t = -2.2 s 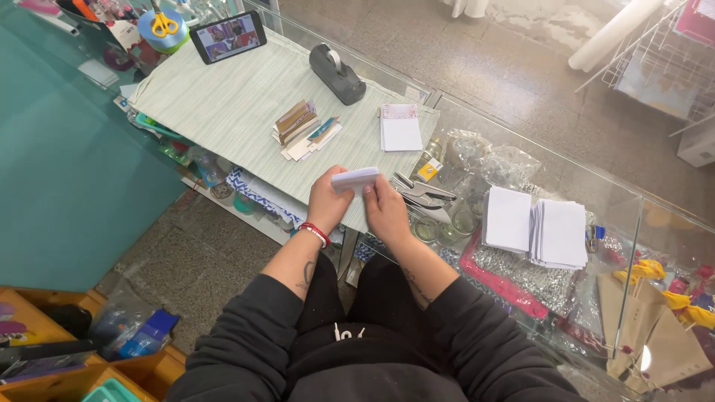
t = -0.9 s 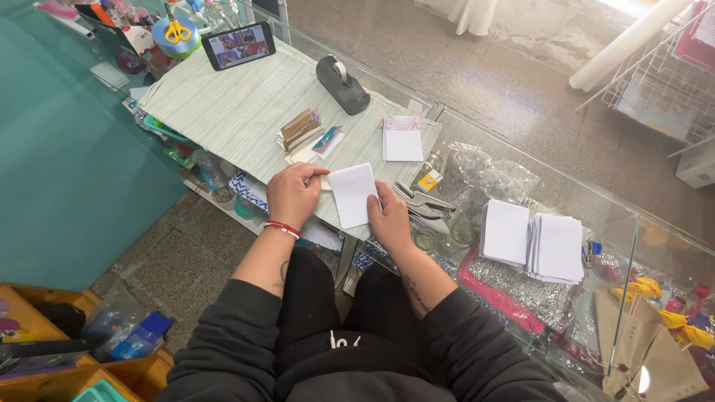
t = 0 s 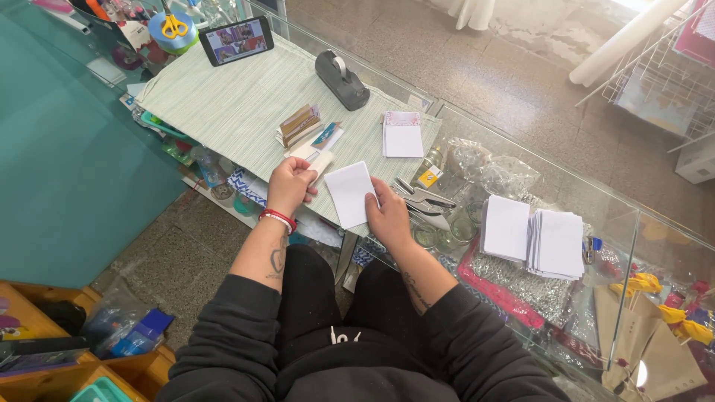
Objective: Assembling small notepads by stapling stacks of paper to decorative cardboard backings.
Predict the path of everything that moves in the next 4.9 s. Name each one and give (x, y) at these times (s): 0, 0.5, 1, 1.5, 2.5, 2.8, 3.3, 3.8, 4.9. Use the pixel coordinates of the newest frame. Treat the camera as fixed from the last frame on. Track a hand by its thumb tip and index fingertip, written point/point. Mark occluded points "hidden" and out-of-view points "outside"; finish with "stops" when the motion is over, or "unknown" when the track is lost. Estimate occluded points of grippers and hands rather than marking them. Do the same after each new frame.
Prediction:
small stack of white paper: (351, 194) (352, 196) (350, 201) (351, 204) (363, 181) (362, 171) (376, 165) (352, 159) (350, 146)
gold patterned cardboard strip: (320, 165) (340, 164) (346, 169) (343, 175) (334, 179) (331, 175) (353, 187) (363, 189) (371, 172)
metal plier stapler: (423, 203) (423, 203) (423, 203) (423, 203) (423, 203) (423, 203) (423, 203) (423, 203) (379, 194)
left hand: (314, 173)/(311, 170) (326, 171)/(325, 165) (336, 175)/(335, 168) (337, 184)/(342, 172) (342, 175)/(334, 174) (340, 170)/(335, 172) (357, 181)/(351, 181) (357, 192)/(353, 188) (360, 179)/(357, 178)
right hand: (370, 199)/(366, 181) (370, 200)/(367, 170) (369, 202)/(362, 175) (369, 201)/(359, 176) (377, 190)/(385, 169) (385, 186)/(391, 168) (367, 195)/(370, 204) (386, 191)/(395, 174) (376, 207)/(392, 190)

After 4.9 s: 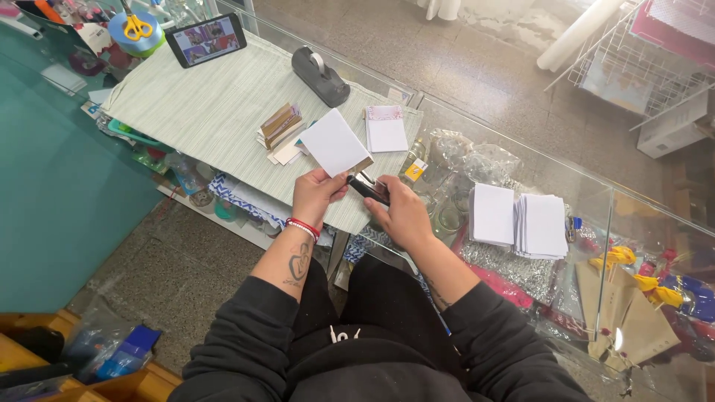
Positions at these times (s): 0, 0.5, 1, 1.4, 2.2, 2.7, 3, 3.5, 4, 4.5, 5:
small stack of white paper: (335, 143) (330, 142) (328, 143) (328, 142) (326, 142) (329, 146) (329, 146) (329, 148) (327, 149) (314, 144) (344, 156)
gold patterned cardboard strip: (357, 168) (356, 165) (356, 163) (353, 165) (352, 165) (356, 167) (355, 166) (356, 167) (354, 169) (339, 162) (351, 183)
left hand: (347, 175)/(344, 174) (343, 176)/(341, 176) (342, 176)/(340, 176) (341, 175)/(339, 176) (341, 175)/(339, 176) (344, 177)/(341, 178) (345, 177)/(342, 176) (345, 178)/(342, 177) (344, 180)/(342, 178) (332, 171)/(331, 174) (349, 185)/(343, 185)
right hand: (366, 202)/(380, 184) (365, 204)/(374, 193) (356, 196)/(371, 189) (361, 204)/(371, 188) (364, 201)/(375, 191) (364, 200)/(376, 196) (366, 200)/(376, 197) (366, 199)/(377, 198) (367, 200)/(380, 196) (360, 209)/(382, 184) (353, 222)/(376, 177)

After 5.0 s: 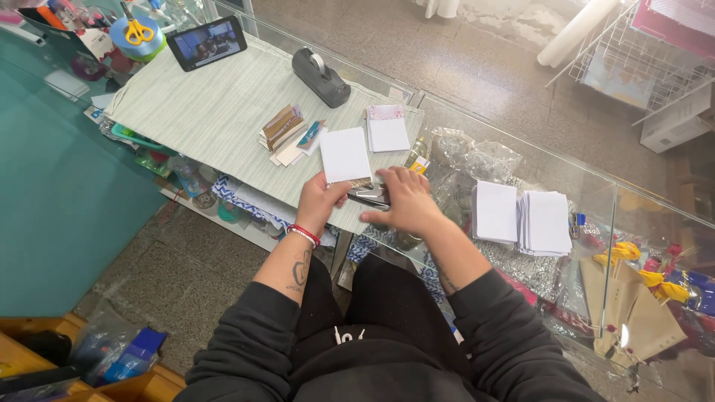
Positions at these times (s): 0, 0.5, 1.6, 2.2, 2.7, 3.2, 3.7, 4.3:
small stack of white paper: (345, 155) (356, 159) (392, 123) (358, 160) (361, 177) (358, 171) (356, 169) (392, 123)
gold patterned cardboard strip: (353, 182) hidden (392, 96) (351, 129) (352, 148) (356, 141) (357, 139) (392, 96)
left hand: (351, 185)/(345, 184) (366, 194)/(360, 195) (352, 187)/(356, 178) (333, 165)/(341, 164) (336, 167)/(340, 169) (347, 170)/(351, 172) (351, 176)/(349, 173) (350, 181)/(348, 172)
right hand: (356, 222)/(378, 176) (367, 186)/(338, 168) (400, 116)/(404, 112) (366, 150)/(367, 143) (370, 165)/(371, 151) (373, 169)/(375, 151) (368, 166)/(368, 150) (400, 124)/(404, 109)

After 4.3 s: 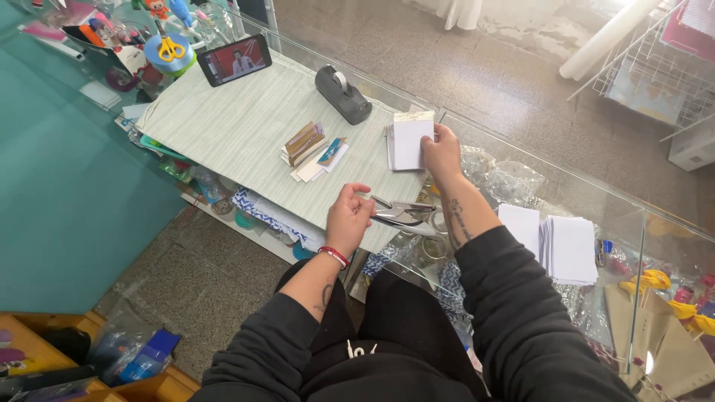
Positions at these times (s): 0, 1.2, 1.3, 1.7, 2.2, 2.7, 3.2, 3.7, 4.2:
left hand: (369, 201)/(367, 192) (371, 206)/(370, 196) (371, 206)/(371, 197) (371, 206)/(371, 198) (371, 207)/(372, 199) (377, 214)/(379, 208) stops
right hand: (421, 144)/(425, 129) (409, 145)/(415, 137) (402, 148)/(408, 133) (382, 151)/(400, 129) (380, 150)/(401, 129) (445, 224)/(446, 198) (545, 250)/(568, 234) (554, 247)/(566, 234) (559, 247)/(572, 231)

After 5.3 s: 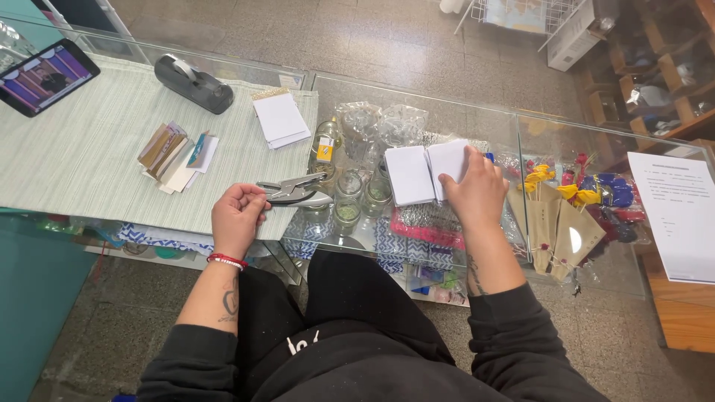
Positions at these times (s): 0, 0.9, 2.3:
small stack of white paper: (451, 165) (454, 165) (464, 154)
right hand: (443, 178)/(469, 149) (430, 184)/(475, 144) (444, 168)/(486, 131)

